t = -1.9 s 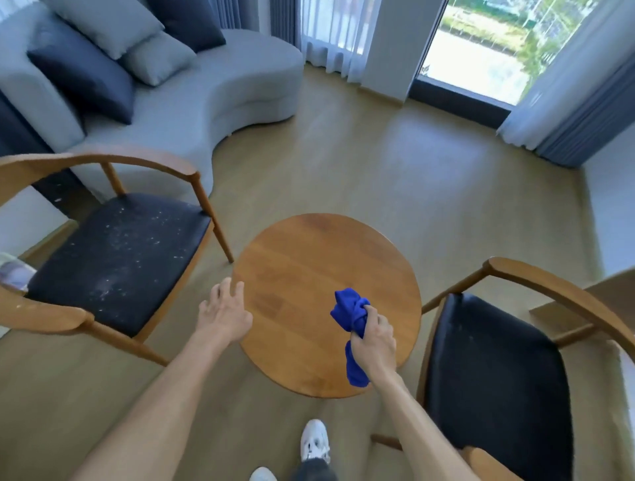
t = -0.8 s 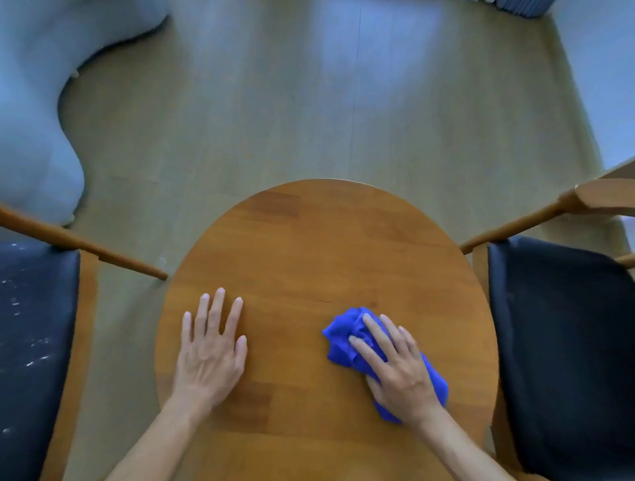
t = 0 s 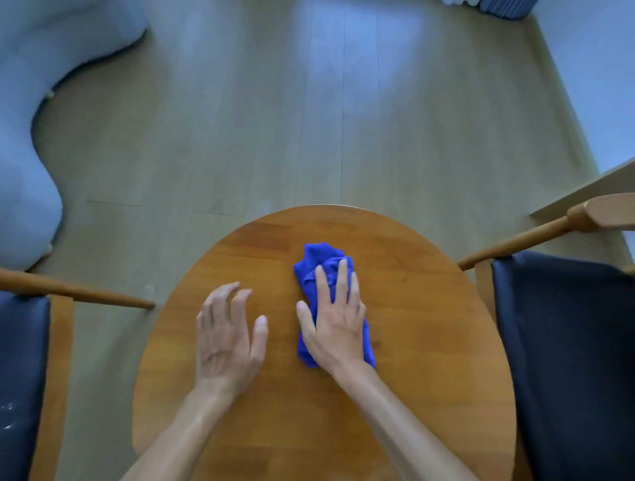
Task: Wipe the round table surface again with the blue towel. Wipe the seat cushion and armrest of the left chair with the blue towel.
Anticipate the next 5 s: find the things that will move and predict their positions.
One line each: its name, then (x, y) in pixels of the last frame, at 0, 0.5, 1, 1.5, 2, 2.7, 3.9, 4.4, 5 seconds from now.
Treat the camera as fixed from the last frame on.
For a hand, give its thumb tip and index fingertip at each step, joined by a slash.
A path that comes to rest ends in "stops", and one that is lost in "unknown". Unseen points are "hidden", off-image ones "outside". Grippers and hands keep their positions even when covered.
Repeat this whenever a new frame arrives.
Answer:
blue towel: (329, 300) (395, 326) (261, 374) (170, 421) (360, 417) (363, 439) (511, 419) (319, 466) (266, 476)
left hand: (260, 315)/(246, 296) (424, 345)/(420, 304) (291, 381)/(275, 343) (183, 427)/(168, 390) (261, 390)/(249, 356) (208, 399)/(219, 357) (214, 427)/(210, 377) (224, 456)/(225, 394) outside
right hand: (305, 300)/(316, 269) (448, 330)/(447, 309) (444, 333)/(447, 309) (444, 332)/(445, 309) (302, 450)/(329, 396) (335, 439)/(357, 421) (501, 422)/(521, 407) outside/(308, 461) outside/(269, 432)

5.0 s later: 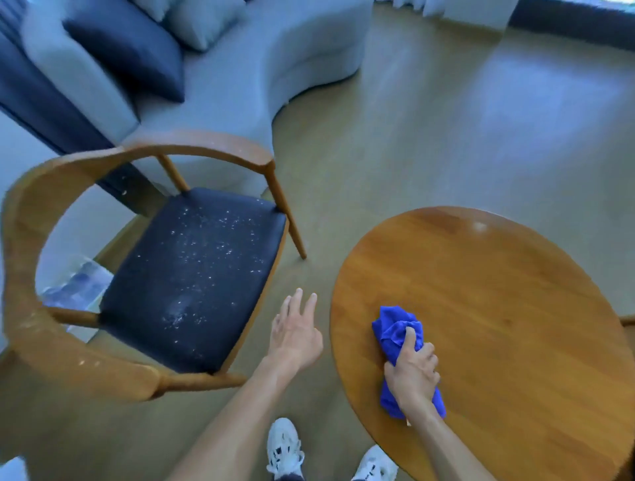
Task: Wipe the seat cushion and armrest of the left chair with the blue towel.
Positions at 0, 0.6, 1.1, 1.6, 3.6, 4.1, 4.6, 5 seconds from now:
blue towel: (403, 352) (147, 324) (86, 267) (113, 224) hidden (185, 217) (250, 269) (132, 250)
left hand: (310, 322)/(309, 286) (26, 301)/(22, 260) outside (59, 184)/(72, 162) unknown
right hand: (391, 360)/(411, 329) (135, 332)/(158, 292) (73, 272)/(107, 238) (103, 226)/(134, 208) unknown

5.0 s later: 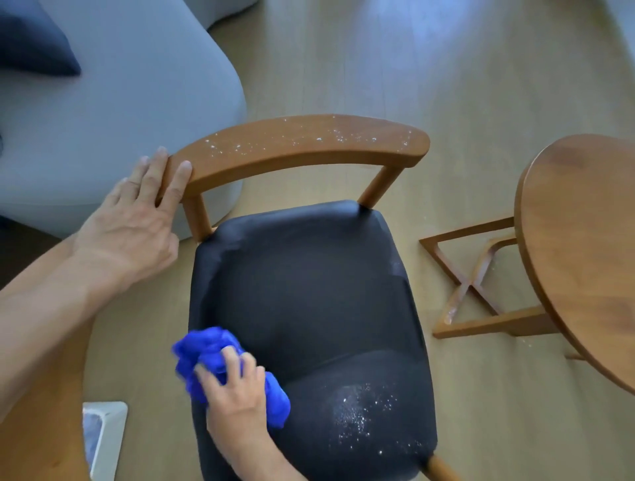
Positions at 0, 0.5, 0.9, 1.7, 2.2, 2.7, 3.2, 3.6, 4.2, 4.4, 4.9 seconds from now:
blue towel: (223, 372) (401, 345) (218, 454) (297, 466) (410, 441) (444, 429) (416, 434) (242, 442) (271, 363) (283, 369) (341, 350)
left hand: (168, 227)/(177, 157) (152, 241)/(165, 176) (121, 264)/(137, 200) (123, 266)/(136, 200) (129, 270)/(139, 198) (128, 271)/(142, 200) (129, 272)/(141, 199) (125, 272)/(141, 200) (135, 272)/(138, 198) (131, 273)/(136, 204) (398, 323)/(347, 274)
right hand: (220, 384)/(203, 373) (383, 351)/(400, 335) (232, 480)/(212, 480) outside (437, 471)/(409, 461) (463, 461)/(438, 455) (403, 425)/(404, 410) (259, 470)/(232, 467) (267, 375)/(255, 349) (286, 374)/(281, 348) (326, 355)/(391, 261)

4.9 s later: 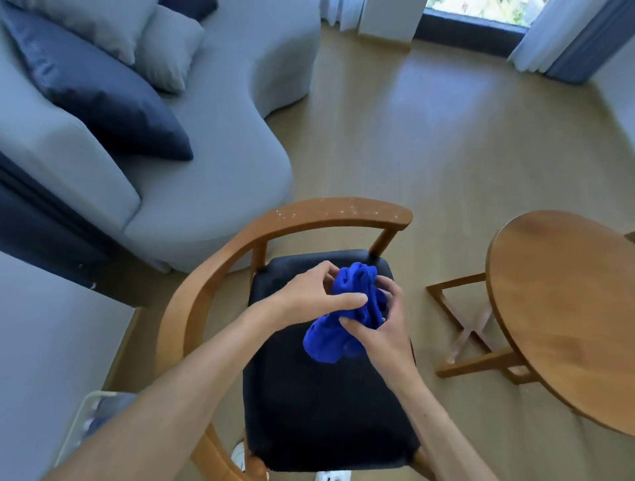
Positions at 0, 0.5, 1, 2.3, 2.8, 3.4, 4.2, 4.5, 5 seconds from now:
blue towel: (345, 312) (385, 271) (452, 271) (522, 226) (470, 250) (472, 328) (504, 215) (521, 225) (449, 217)
left hand: (366, 296)/(350, 282) (372, 241)/(397, 226) (427, 206)/(428, 190) (399, 114)/(421, 146) (450, 123)/(439, 159) (474, 237)/(453, 248) (411, 121)/(453, 81) (469, 131)/(433, 129) (429, 131)/(423, 147)
right hand: (339, 317)/(369, 277) (408, 249)/(408, 233) (515, 172)/(523, 163) outside/(622, 205) (569, 277)/(521, 265) (548, 281)/(521, 282) (621, 155)/(573, 104) (627, 113)/(574, 98) (485, 141)/(488, 128)

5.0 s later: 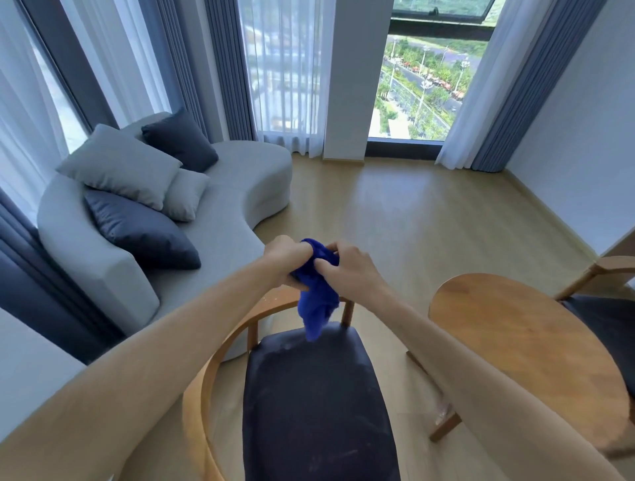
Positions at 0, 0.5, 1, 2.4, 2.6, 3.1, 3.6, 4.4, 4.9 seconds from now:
blue towel: (316, 288) (328, 286) (320, 311) (310, 393) (346, 353) (277, 355) (352, 357) (280, 395) (274, 434)
left hand: (305, 258)/(307, 263) (325, 277)/(324, 248) (319, 292)/(308, 275) (247, 322)/(233, 317) stops
right hand: (317, 262)/(319, 257) (331, 261)/(334, 237) (307, 317)/(320, 295) (312, 403)/(303, 385) (345, 346)/(355, 336) (262, 371)/(267, 345) (352, 359)/(351, 343) (286, 401)/(274, 390) (277, 442)/(267, 430)

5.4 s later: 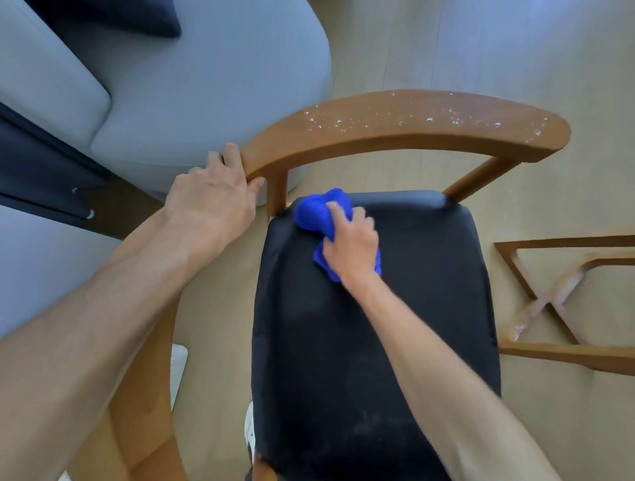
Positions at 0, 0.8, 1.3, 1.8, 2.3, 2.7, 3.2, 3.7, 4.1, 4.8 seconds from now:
blue towel: (333, 230) (359, 456) (494, 343) (247, 122) (433, 112) (537, 122) (500, 111) (337, 128) (445, 255) (464, 245)
left hand: (261, 172)/(229, 162) (260, 172)/(228, 170) (263, 178)/(232, 142) (236, 186)/(204, 156) (262, 179)/(225, 133) (265, 173)/(238, 139) (264, 172)/(240, 147) (262, 175)/(237, 151) (387, 138)/(367, 85) (424, 101)/(380, 101)
right hand: (331, 236)/(331, 204) (369, 465)/(346, 452) (497, 333)/(502, 306) (205, 117)/(250, 82) (417, 104)/(433, 76) (521, 91)/(561, 83) (474, 100)/(503, 75) (314, 136)/(324, 111) (411, 255)/(432, 223) (465, 230)/(463, 204)

